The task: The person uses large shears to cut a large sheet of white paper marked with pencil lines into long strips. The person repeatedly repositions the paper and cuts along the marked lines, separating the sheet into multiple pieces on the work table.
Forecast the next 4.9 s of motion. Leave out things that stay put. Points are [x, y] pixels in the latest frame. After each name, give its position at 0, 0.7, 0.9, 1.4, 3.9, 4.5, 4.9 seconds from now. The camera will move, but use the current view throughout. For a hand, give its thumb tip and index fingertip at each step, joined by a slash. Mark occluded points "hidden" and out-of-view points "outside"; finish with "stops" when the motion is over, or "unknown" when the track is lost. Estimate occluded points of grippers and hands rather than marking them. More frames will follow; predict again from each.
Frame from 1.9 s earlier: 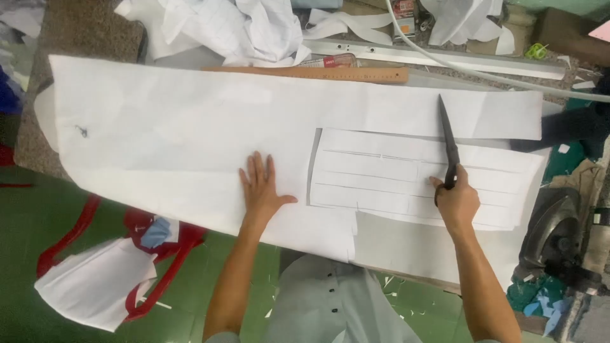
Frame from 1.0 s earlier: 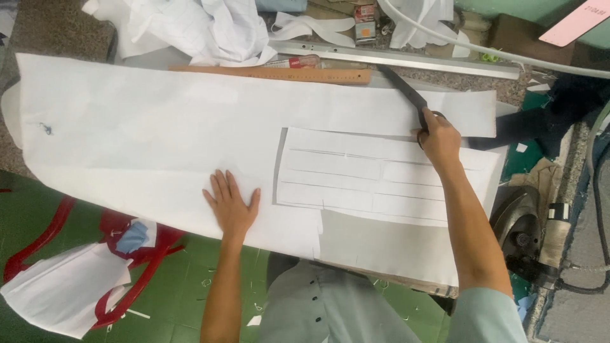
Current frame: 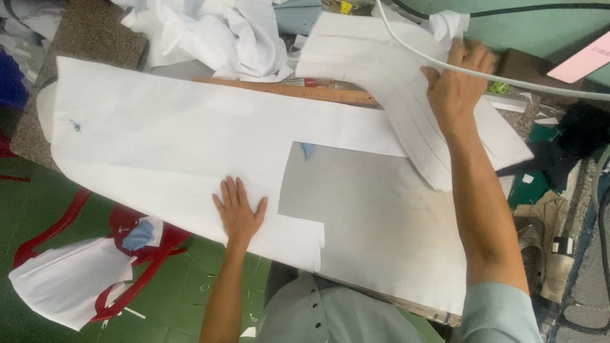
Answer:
large black shears: [431, 124] [431, 124] [431, 124] [431, 124] [383, 218] [404, 151] [391, 247]
pencil-lined white paper: [412, 91] [411, 86] [411, 86] [411, 86] [411, 86] [411, 89] [413, 182]
large plain white sheet: [181, 152] [182, 158] [183, 157] [175, 162] [174, 101] [149, 117] [168, 134]
left hand: [265, 198]/[237, 178] [266, 222]/[240, 196] [268, 228]/[239, 198] [256, 185]/[240, 161] outside [212, 146]/[194, 121] [226, 168]/[202, 157]
right hand: [427, 66]/[460, 37] [293, 146]/[319, 115] [303, 146]/[313, 143] [321, 170]/[330, 163] [362, 231]/[388, 228] [393, 164]/[420, 148] [398, 273]/[417, 246]

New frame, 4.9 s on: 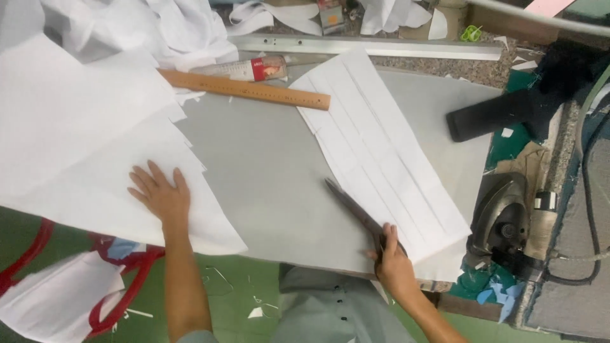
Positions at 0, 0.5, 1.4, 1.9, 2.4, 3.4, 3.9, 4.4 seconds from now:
large black shears: [370, 225] [414, 214] [386, 178] [430, 214] [446, 277] [405, 257] [406, 255] [386, 238]
pencil-lined white paper: [381, 157] [378, 172] [277, 168] [279, 168] [292, 183] stops
large plain white sheet: [91, 148] [192, 227] stops
wooden ruler: [240, 90] [243, 90] [246, 57] hidden hidden hidden hidden hidden
left hand: [176, 172]/[147, 164] [301, 112]/[275, 92] [266, 157]/[245, 136] [341, 219]/[321, 201] [349, 228]/[324, 210] [351, 230]/[329, 210] stops
right hand: [376, 253]/[392, 225] [405, 245]/[422, 225] [389, 215]/[385, 202] [441, 254]/[425, 238] [471, 307]/[458, 293] [422, 288]/[428, 288] [424, 289]/[429, 287] [404, 268]/[407, 267]

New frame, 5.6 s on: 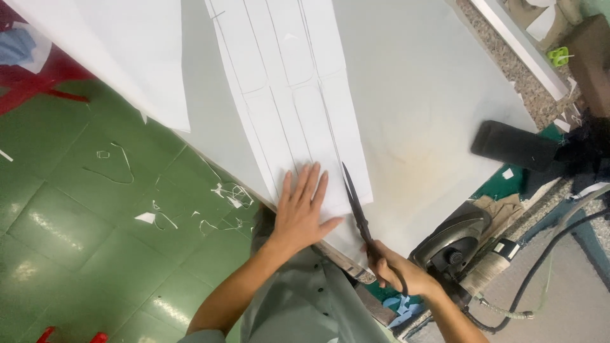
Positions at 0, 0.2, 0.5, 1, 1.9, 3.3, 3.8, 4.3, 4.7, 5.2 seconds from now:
large black shears: [362, 223] [368, 235] [357, 214] [354, 209] [356, 211] [348, 186] [347, 183] [341, 159] [341, 171] [340, 164]
left hand: [343, 217]/[326, 171] [336, 214]/[329, 184] [330, 210]/[337, 194] [333, 211]/[338, 194] [333, 209]/[338, 193] [325, 210]/[340, 196] [325, 210]/[339, 196] [333, 219]/[337, 192] [306, 87]/[308, 54] [306, 86]/[308, 50]
right hand: [377, 260]/[360, 256] [387, 271]/[365, 267] [367, 254]/[354, 246] [356, 247]/[353, 241] [357, 248]/[355, 243] [351, 218]/[346, 224] [344, 207]/[347, 218] [341, 190]/[339, 203] [340, 208]/[338, 211] [337, 197]/[339, 205]

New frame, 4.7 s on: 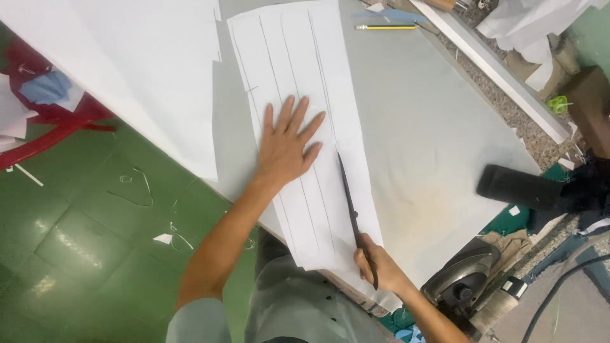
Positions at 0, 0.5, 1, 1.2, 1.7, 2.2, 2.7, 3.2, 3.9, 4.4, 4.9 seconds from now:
large black shears: [353, 214] [352, 208] [355, 205] [360, 219] [349, 204] [340, 209] [340, 208] [340, 206] [341, 181] stops
pencil-lined white paper: [305, 141] [304, 140] [305, 141] [303, 141] [310, 162] stops
left hand: [321, 143]/[323, 114] [321, 141]/[322, 111] [318, 137]/[319, 108] [320, 140]/[320, 109] [336, 204]/[320, 163] [322, 151]/[328, 126] [320, 150]/[328, 125] [321, 149]/[328, 125] [318, 155]/[312, 120] [319, 106]/[321, 71] [318, 104]/[321, 71]
right hand: [353, 251]/[350, 251] [349, 241]/[351, 245] [359, 241]/[354, 242] [368, 253]/[356, 248] [358, 237]/[346, 239] [339, 242]/[340, 252] [336, 238]/[334, 241] [334, 237]/[332, 240] [338, 213]/[337, 217] [338, 211]/[332, 218] [332, 208]/[334, 223]

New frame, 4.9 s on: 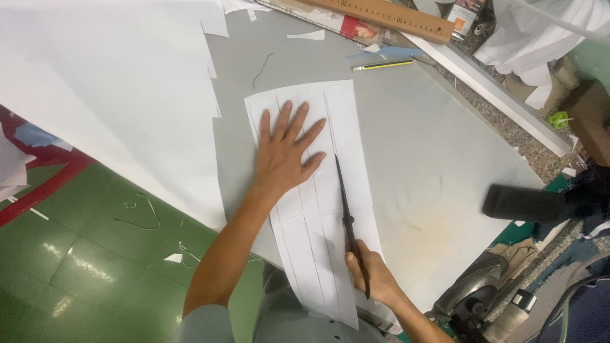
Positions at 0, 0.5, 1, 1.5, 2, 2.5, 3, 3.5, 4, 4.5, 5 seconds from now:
large black shears: [348, 220] [343, 189] [344, 189] [345, 190] [338, 156] [388, 193] [381, 291] [365, 321] [348, 296] stops
pencil-lined white paper: [316, 212] [313, 209] [313, 210] [313, 210] [313, 210] [294, 149] [300, 154] [313, 170] [300, 169] [303, 165] [303, 165]
left hand: [324, 152]/[323, 120] [318, 147]/[317, 113] [318, 149]/[315, 112] [319, 149]/[312, 110] [319, 148]/[309, 108] [292, 64]/[282, 23] [321, 213]/[305, 182] [318, 245]/[301, 218] stops
right hand: [346, 253]/[349, 263] [342, 223]/[341, 229] [340, 222]/[343, 231] [343, 222]/[342, 227] [333, 183]/[336, 199] [368, 245]/[368, 223] [381, 334]/[391, 327] outside/[362, 330] [347, 342]/[347, 317] [348, 336]/[350, 324] [354, 338]/[352, 325]

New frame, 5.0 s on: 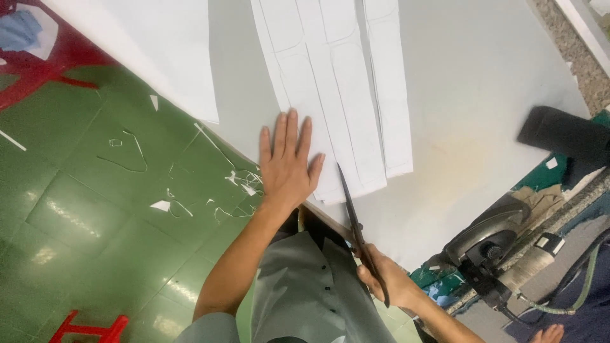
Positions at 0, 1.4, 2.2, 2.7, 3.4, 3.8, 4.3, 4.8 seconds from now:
large black shears: [357, 228] [352, 203] [349, 187] [343, 170] [346, 180] [345, 173] [342, 161] [334, 143]
pencil-lined white paper: [317, 48] [320, 93] [318, 92] [316, 90] [325, 123] [323, 122] stops
left hand: [323, 154]/[308, 118] [312, 126]/[302, 87] [311, 124]/[297, 83] [310, 123]/[295, 83] [301, 105]/[288, 65] [299, 104]/[289, 64] [298, 102]/[285, 61] [298, 101]/[282, 59]
right hand: [357, 267]/[354, 259] [351, 245]/[346, 235] [347, 227]/[348, 225] [339, 210]/[346, 217] [345, 220]/[346, 219] [342, 211]/[349, 220] [341, 201]/[346, 202] [329, 179]/[338, 187]

